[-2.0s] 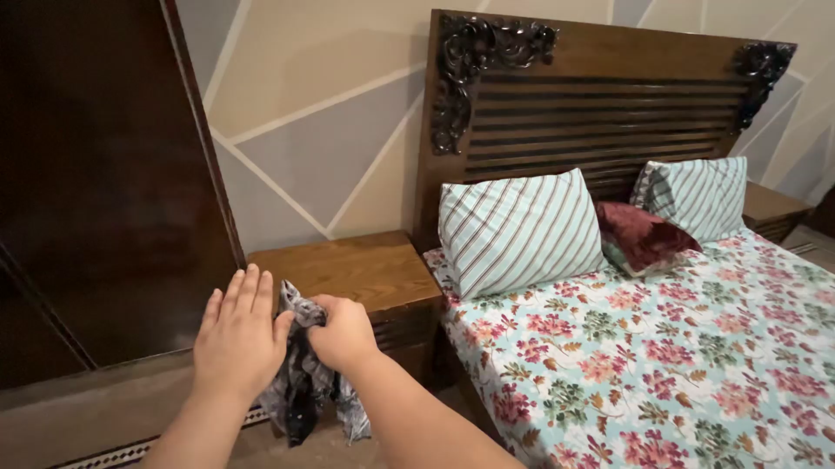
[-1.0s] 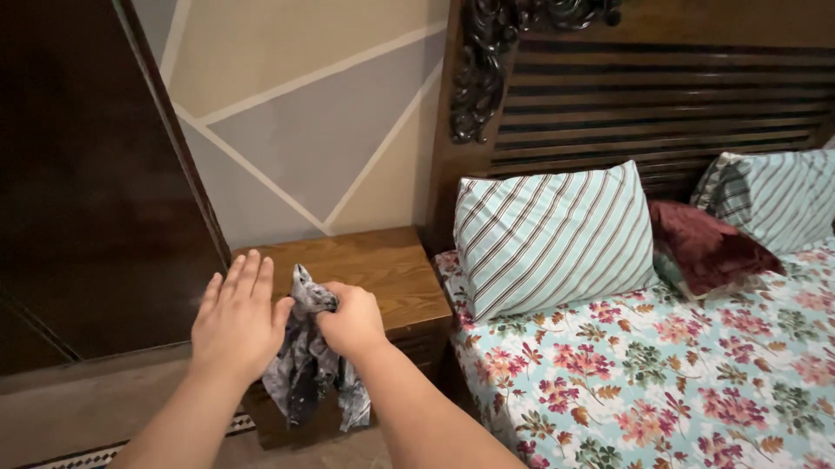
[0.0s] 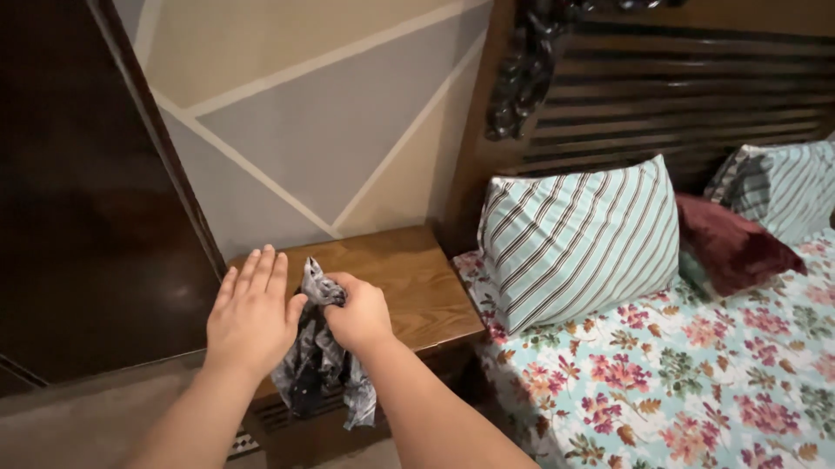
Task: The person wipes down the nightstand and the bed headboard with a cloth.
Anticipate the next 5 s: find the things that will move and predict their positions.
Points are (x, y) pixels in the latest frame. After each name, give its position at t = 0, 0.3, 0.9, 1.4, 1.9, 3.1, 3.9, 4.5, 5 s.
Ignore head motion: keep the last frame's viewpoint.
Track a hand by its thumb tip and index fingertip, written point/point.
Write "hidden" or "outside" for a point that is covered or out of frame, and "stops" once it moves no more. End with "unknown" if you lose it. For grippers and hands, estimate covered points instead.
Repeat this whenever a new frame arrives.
black and grey patterned cloth: (320, 349) (303, 327) (311, 333) (311, 329) (308, 349) (279, 301) (285, 359) (313, 367) (324, 360)
left hand: (301, 295)/(276, 254) (288, 290)/(271, 251) (292, 289)/(281, 258) (282, 309)/(271, 283) (271, 311)/(261, 290) (236, 298)/(224, 281) (242, 336)/(230, 314) (264, 357)/(254, 332) (278, 352)/(269, 326)
right hand: (331, 305)/(326, 278) (320, 293)/(323, 267) (312, 306)/(338, 286) (275, 339)/(304, 305) (264, 364)/(267, 336) (249, 314)/(236, 289) (246, 376)/(240, 347) (285, 374)/(294, 343) (297, 372)/(290, 346)

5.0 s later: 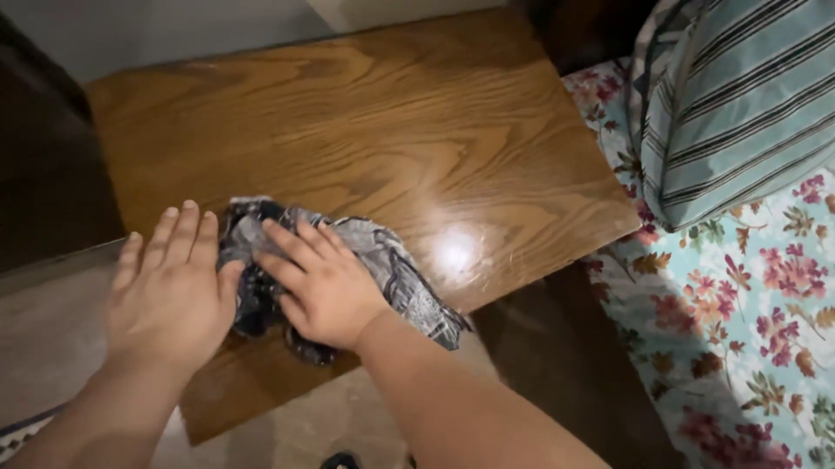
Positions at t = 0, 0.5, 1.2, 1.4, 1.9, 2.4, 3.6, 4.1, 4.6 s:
black and grey patterned cloth: (333, 274) (408, 178) (415, 99) (434, 89) (500, 98) (513, 68) (542, 142) (512, 199) (516, 220)
left hand: (237, 264)/(203, 213) (314, 201)/(286, 155) (359, 105)/(329, 61) (386, 101)/(362, 56) (437, 91)/(420, 49) (454, 70)/(442, 29) (487, 142)/(472, 99) (443, 182)/(429, 136) (460, 210)/(452, 160)
right hand: (284, 299)/(260, 254) (362, 184)/(357, 137) (368, 109)/(359, 58) (391, 93)/(388, 42) (462, 99)/(474, 55) (473, 64)/(487, 20) (506, 136)/(526, 94) (471, 192)/(495, 149) (471, 223)/(480, 176)

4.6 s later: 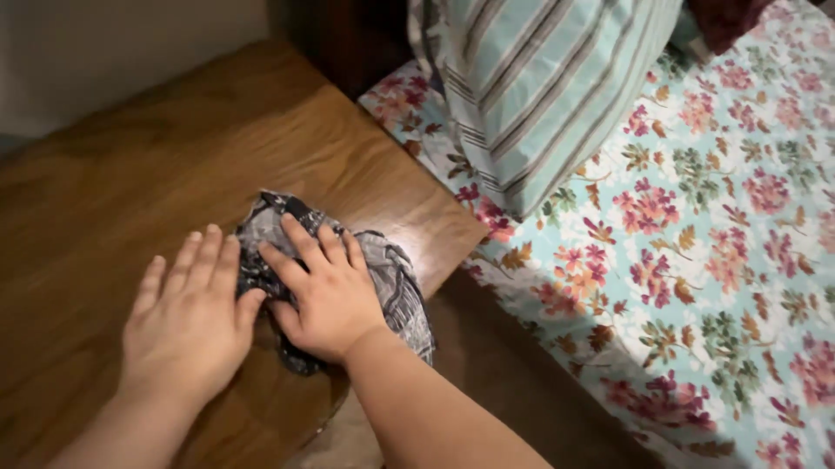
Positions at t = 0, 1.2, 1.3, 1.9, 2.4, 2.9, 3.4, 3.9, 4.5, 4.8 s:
black and grey patterned cloth: (333, 278) (347, 313) (323, 336) outside (155, 467) outside (23, 365) outside outside outside
left hand: (259, 292)/(229, 232) (234, 345)/(189, 296) (193, 368)/(142, 316) (61, 455)/outside outside outside outside outside outside outside
right hand: (276, 306)/(263, 246) (292, 327)/(306, 266) (263, 354)/(274, 288) outside/(58, 468) outside/(64, 428) outside outside outside outside outside

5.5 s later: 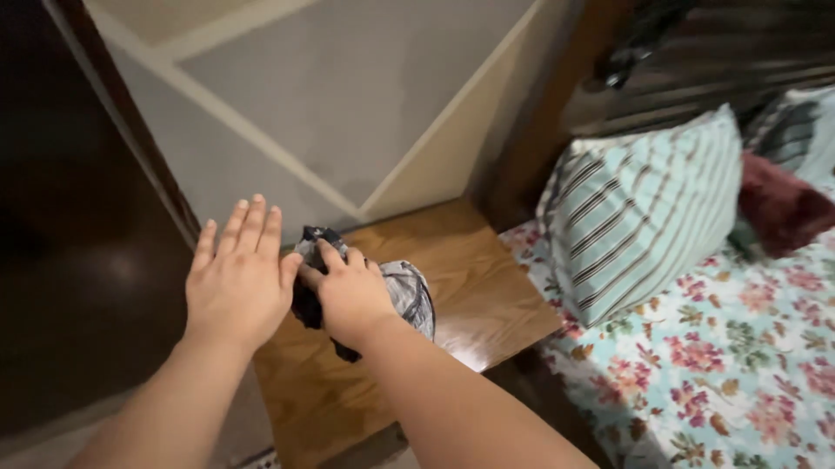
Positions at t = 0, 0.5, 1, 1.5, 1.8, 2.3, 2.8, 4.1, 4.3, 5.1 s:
black and grey patterned cloth: (359, 290) (413, 186) (492, 80) (606, 17) (658, 6) (722, 31) outside outside outside outside
left hand: (294, 255)/(270, 208) (356, 157)/(334, 98) (456, 22)/outside outside outside outside outside outside outside outside
right hand: (329, 305)/(298, 270) (397, 190)/(375, 130) (479, 72)/outside outside outside outside outside outside outside outside

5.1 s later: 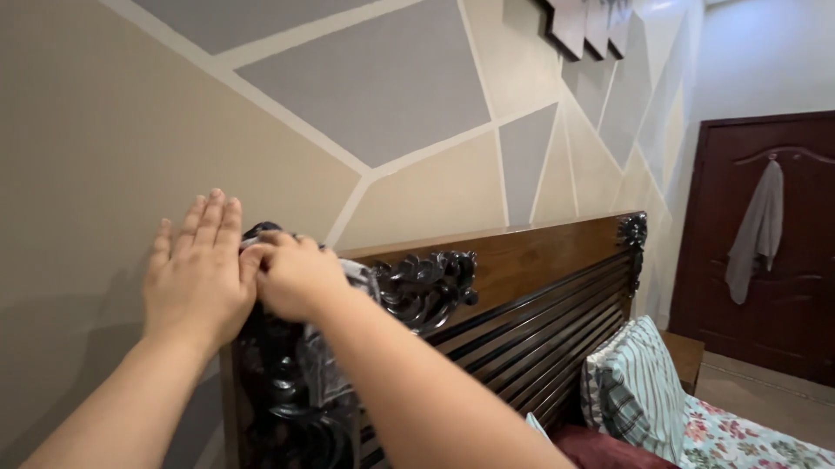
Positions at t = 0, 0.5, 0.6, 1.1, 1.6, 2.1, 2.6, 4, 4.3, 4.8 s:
black and grey patterned cloth: (316, 302) (352, 282) (338, 287) (338, 295) (337, 299) (386, 298) (416, 284) (484, 269) (491, 269) (495, 268)
left hand: (256, 247)/(229, 201) (264, 258)/(234, 217) (261, 259)/(235, 218) (260, 264)/(235, 222) (273, 242)/(249, 198) (335, 238)/(312, 195) (378, 235)/(355, 199) (456, 226)/(432, 195) (460, 234)/(436, 199) (475, 227)/(461, 185)
right hand: (251, 272)/(251, 253) (317, 246)/(314, 231) (300, 247)/(297, 237) (299, 255)/(299, 246) (278, 257)/(277, 256) (339, 250)/(341, 251) (379, 241)/(377, 240) (457, 230)/(454, 225) (470, 229)/(467, 225) (475, 232)/(471, 219)

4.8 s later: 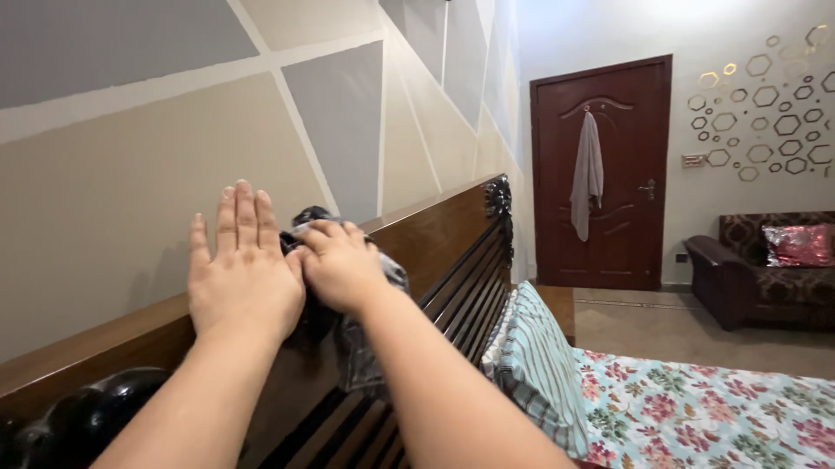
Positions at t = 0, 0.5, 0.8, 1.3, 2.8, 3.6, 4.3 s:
black and grey patterned cloth: (342, 297) (338, 291) (368, 274) (375, 266) (356, 258) (348, 282) (326, 300)
left hand: (295, 248)/(261, 188) (304, 254)/(273, 197) (310, 260)/(278, 205) (307, 253)/(274, 205) (335, 229)/(310, 177) (326, 234)/(300, 189) (281, 249)/(249, 203)
right hand: (302, 253)/(298, 234) (310, 263)/(312, 224) (344, 240)/(344, 222) (359, 233)/(371, 208) (317, 257)/(334, 224) (308, 286)/(330, 243) (309, 302)/(317, 252)

